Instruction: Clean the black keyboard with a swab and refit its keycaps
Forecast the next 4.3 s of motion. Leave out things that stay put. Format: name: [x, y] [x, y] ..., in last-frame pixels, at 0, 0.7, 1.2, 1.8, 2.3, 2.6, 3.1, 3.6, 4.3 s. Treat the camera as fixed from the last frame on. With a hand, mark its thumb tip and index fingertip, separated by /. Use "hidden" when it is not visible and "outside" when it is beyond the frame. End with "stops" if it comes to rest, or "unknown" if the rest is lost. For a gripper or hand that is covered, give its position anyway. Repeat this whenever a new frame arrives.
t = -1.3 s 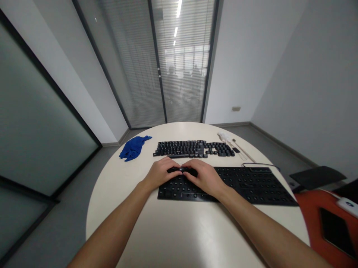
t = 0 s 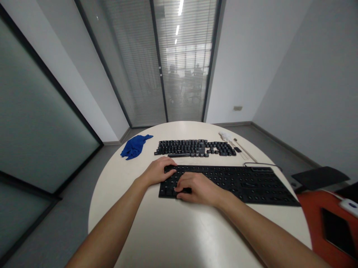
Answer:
long black spacebar keycap: [179, 155] [179, 155] [179, 155] [179, 155] [178, 156] [177, 157] [176, 158] [182, 158] [189, 169]
left hand: [174, 170]/[177, 167] [175, 170]/[177, 167] [175, 171]/[178, 167] [170, 160]/[175, 155] [170, 159]/[171, 159] [167, 160]/[169, 157] [165, 160]/[168, 157] [168, 158]/[171, 155] [181, 170]/[185, 168]
right hand: [178, 197]/[175, 194] [178, 196]/[175, 195] [180, 196]/[178, 198] [182, 197]/[177, 196] [184, 196]/[178, 195] [184, 196]/[179, 195] [184, 194]/[179, 195] [196, 166]/[192, 160] [194, 173]/[192, 168]

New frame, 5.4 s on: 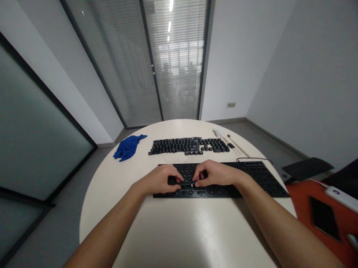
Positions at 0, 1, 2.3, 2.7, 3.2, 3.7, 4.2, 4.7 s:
black keyboard base: [215, 179] [215, 179] [215, 179] [215, 179] [215, 179] [209, 179] [205, 176] [204, 178]
long black spacebar keycap: [183, 183] [185, 189] [186, 192] [186, 192] [185, 192] [182, 190] [175, 184] [170, 189]
left hand: [179, 186]/[183, 183] [181, 195]/[186, 189] [181, 198]/[184, 190] [181, 198]/[181, 191] [181, 197]/[182, 193] [180, 185]/[169, 189] [176, 180]/[169, 184] [178, 178]/[170, 183]
right hand: [196, 187]/[193, 183] [198, 193]/[196, 188] [198, 198]/[194, 191] [198, 195]/[194, 192] [198, 196]/[195, 193] [189, 194]/[184, 189] [185, 192]/[181, 187] [186, 172]/[183, 172]

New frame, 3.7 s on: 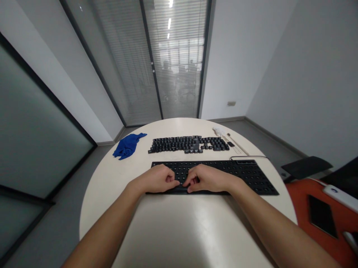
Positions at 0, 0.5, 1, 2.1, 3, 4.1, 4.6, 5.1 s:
black keyboard base: [208, 177] [204, 175] [203, 176] [203, 176] [193, 179] [194, 175] stops
long black spacebar keycap: [180, 189] [172, 182] [168, 188] [168, 188] [168, 188] hidden hidden hidden
small black keycap: [187, 152] [187, 152] [187, 152] [182, 153] [187, 181] stops
left hand: [179, 184]/[167, 187] [175, 179]/[168, 183] [177, 177]/[169, 182] [175, 182]/[165, 184] [174, 171]/[170, 173] [177, 193]/[184, 172] stops
right hand: [188, 192]/[183, 188] [184, 190]/[180, 185] [185, 170]/[182, 170] [183, 159]/[180, 160] [188, 184]/[184, 181] [186, 182]/[182, 183] [188, 182]/[182, 180] [188, 186]/[187, 184]

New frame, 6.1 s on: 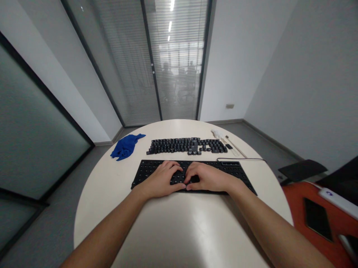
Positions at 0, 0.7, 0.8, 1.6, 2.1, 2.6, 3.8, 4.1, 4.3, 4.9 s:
small black keycap: [190, 153] [190, 153] [190, 153] [190, 153] [190, 153] [187, 156] [192, 179] [192, 187] stops
left hand: [184, 187]/[184, 173] [187, 188]/[183, 164] stops
right hand: [187, 189]/[185, 187] [186, 190]/[184, 163] [186, 190]/[183, 163] [187, 191]/[184, 165] [185, 163]/[186, 159] [185, 163]/[185, 160] [195, 184]/[189, 178] [196, 193]/[189, 186] [195, 195]/[189, 187] [195, 195]/[188, 184]

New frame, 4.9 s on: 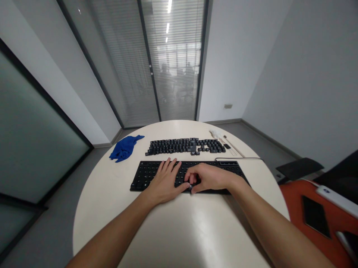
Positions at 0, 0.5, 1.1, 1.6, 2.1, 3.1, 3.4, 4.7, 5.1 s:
small black keycap: [193, 153] [193, 153] [193, 153] [193, 153] [193, 153] [190, 154] [193, 158] [195, 186] [195, 186]
left hand: [189, 184]/[182, 163] [191, 185]/[181, 163] [191, 184]/[183, 164] [190, 186]/[185, 165] [199, 194]/[194, 170] [195, 192]/[191, 169] [194, 191]/[190, 168] [190, 184]/[186, 165] [192, 183]/[182, 163]
right hand: [192, 194]/[186, 183] [194, 192]/[190, 182] [195, 192]/[194, 188] [195, 190]/[195, 189] [195, 166]/[191, 166] [191, 155]/[189, 154] [194, 159]/[191, 157] [196, 190]/[196, 186] [198, 186]/[192, 176]

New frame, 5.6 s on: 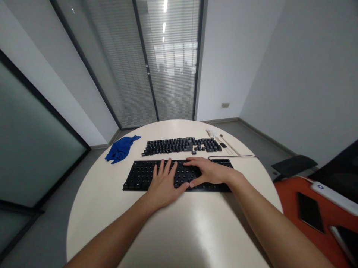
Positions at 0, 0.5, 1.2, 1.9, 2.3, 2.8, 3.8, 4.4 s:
small black keycap: [194, 153] [194, 153] [194, 153] [194, 155] [194, 156] [192, 182] [190, 188] [191, 189]
right hand: [190, 187]/[183, 165] [191, 188]/[184, 165] [197, 157]/[195, 152] [196, 157]/[193, 159] [196, 159]/[194, 158] [195, 190]/[189, 182] [194, 194]/[185, 185] [194, 193]/[180, 179]

